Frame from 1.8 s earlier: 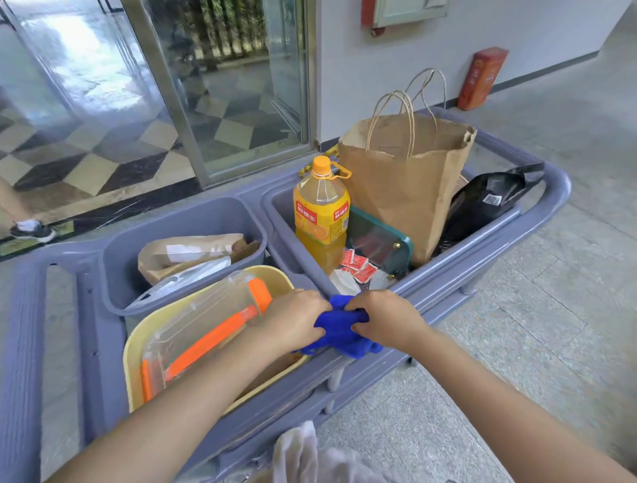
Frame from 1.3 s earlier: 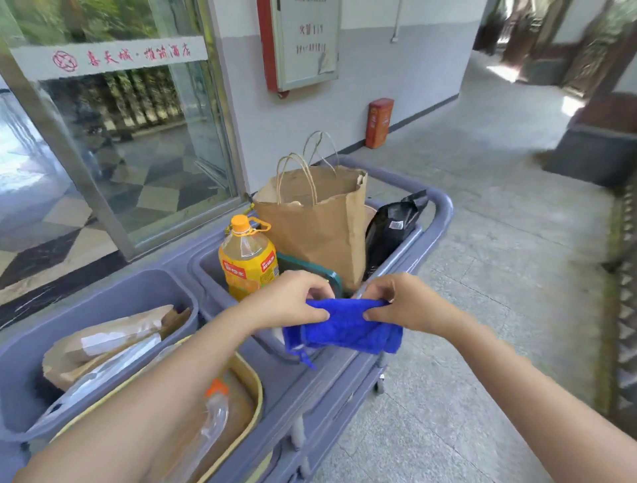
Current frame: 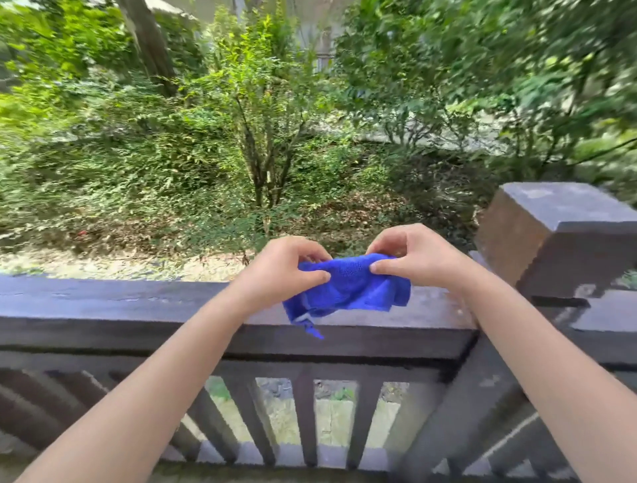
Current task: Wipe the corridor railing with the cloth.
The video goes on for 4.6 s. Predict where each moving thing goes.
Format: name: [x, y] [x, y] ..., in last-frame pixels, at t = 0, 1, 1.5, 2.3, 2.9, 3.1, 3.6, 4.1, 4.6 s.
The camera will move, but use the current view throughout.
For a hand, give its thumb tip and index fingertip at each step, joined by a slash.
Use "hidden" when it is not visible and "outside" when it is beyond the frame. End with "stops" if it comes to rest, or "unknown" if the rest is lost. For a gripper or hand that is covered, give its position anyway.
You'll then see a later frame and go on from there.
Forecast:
blue cloth: [347, 286] [429, 302] [297, 293] [311, 304] [207, 296] [191, 296] [50, 284] [50, 294] outside
left hand: [326, 275]/[331, 267] [426, 303]/[423, 287] [295, 292]/[289, 274] [338, 302]/[337, 283] [235, 288]/[230, 273] [212, 294]/[223, 279] [69, 276]/[83, 265] [65, 288]/[87, 275] outside
right hand: [375, 271]/[369, 266] [439, 300]/[445, 278] [299, 291]/[311, 268] [378, 296]/[387, 275] [256, 297]/[274, 272] [246, 294]/[268, 274] [172, 288]/[200, 262] [112, 292]/[136, 267] [11, 289]/[39, 259]

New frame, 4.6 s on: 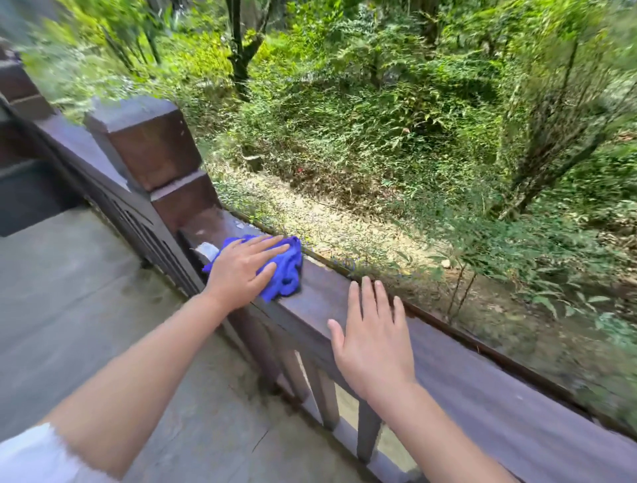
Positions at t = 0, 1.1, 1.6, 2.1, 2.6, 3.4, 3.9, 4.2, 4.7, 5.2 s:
blue cloth: [259, 266] [225, 235] [257, 262] [250, 278] [119, 313] [31, 225] [77, 176] [107, 162] [144, 183] [161, 186]
left hand: [277, 262]/[287, 249] [238, 226]/[233, 213] [247, 274]/[259, 233] [236, 291]/[246, 260] [101, 307]/[114, 293] [18, 210]/[38, 204] [77, 163]/[91, 159] [107, 148]/[118, 148] [146, 167]/[146, 172] [155, 182]/[173, 168]
right hand: [331, 317]/[356, 277] [274, 273]/[302, 243] [272, 263]/[267, 231] [254, 284]/[250, 260] [129, 290]/[126, 284] [48, 208]/[46, 204] [86, 165]/[90, 163] [113, 150]/[119, 148] [152, 172]/[164, 176] [161, 180]/[182, 173]

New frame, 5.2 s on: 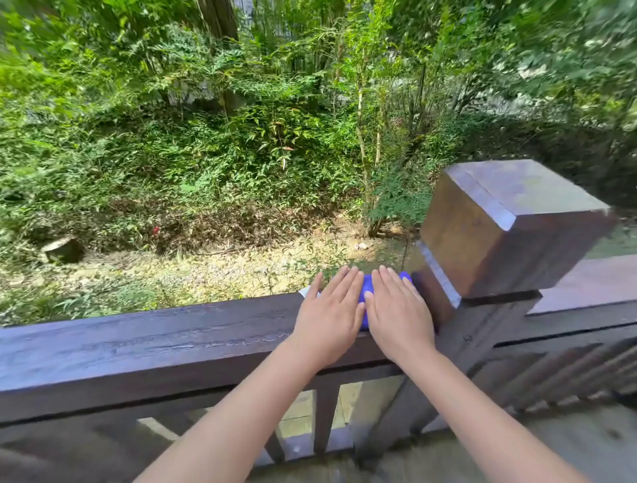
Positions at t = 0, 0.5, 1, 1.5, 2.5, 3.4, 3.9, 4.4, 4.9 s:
blue cloth: [364, 299] [292, 311] [305, 316] [130, 345] outside outside outside outside outside
left hand: [362, 299]/[360, 266] [289, 312]/[280, 280] [350, 318]/[340, 287] [177, 327]/[176, 299] outside outside outside outside outside
right hand: [368, 291]/[376, 265] [295, 306]/[296, 276] [361, 294]/[362, 270] [291, 315]/[307, 279] [64, 347]/[107, 304] outside outside outside outside

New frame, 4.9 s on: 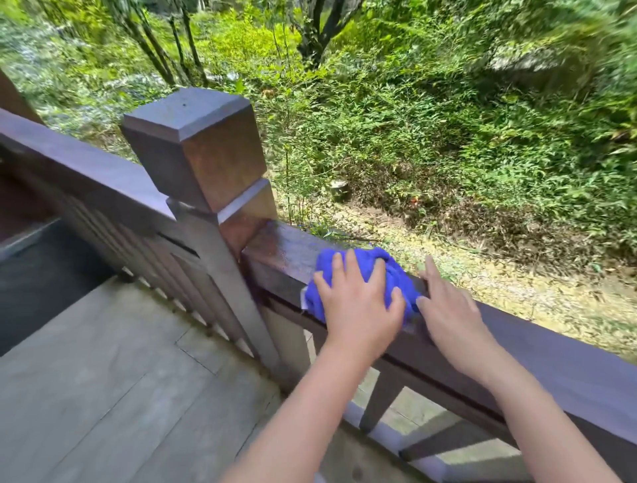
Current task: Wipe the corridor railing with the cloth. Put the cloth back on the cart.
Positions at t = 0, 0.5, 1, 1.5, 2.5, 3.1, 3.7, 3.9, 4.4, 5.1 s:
blue cloth: [360, 284] [404, 317] [404, 332] [417, 370] hidden hidden hidden hidden hidden hidden
left hand: [390, 292]/[375, 267] [389, 324]/[395, 275] [369, 350]/[384, 321] [397, 350]/[420, 330] unknown
right hand: [421, 295]/[421, 254] [423, 323]/[408, 282] [426, 355]/[415, 315] [447, 376]/[443, 347] unknown

